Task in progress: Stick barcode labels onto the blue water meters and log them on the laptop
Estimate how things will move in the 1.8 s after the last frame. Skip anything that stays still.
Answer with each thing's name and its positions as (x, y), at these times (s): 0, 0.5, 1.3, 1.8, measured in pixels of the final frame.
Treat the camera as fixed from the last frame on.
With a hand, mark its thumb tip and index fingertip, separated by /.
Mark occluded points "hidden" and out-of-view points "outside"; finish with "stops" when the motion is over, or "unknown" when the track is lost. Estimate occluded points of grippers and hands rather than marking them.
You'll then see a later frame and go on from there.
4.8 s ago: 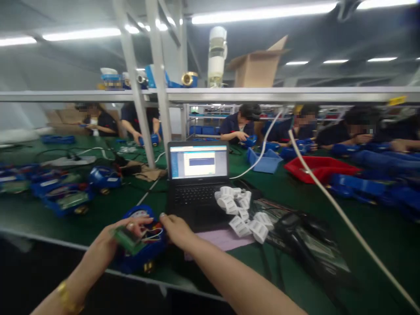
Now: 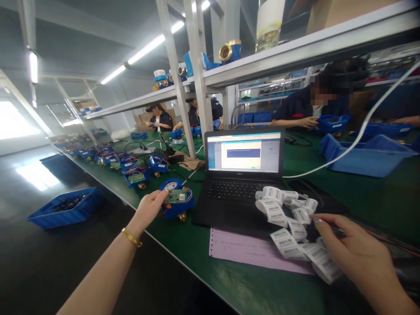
blue water meter with wired green circuit board: (176, 198) (178, 196) (187, 193) (187, 193)
strip of white barcode labels: (294, 226) (289, 224) (287, 218) (294, 221)
left hand: (168, 189)/(168, 203) (168, 196)/(166, 194) (267, 187)/(259, 179) (282, 197)/(272, 183)
right hand: (318, 223)/(313, 220) (318, 221)/(310, 218) (324, 215)/(310, 210) (319, 217)/(307, 201)

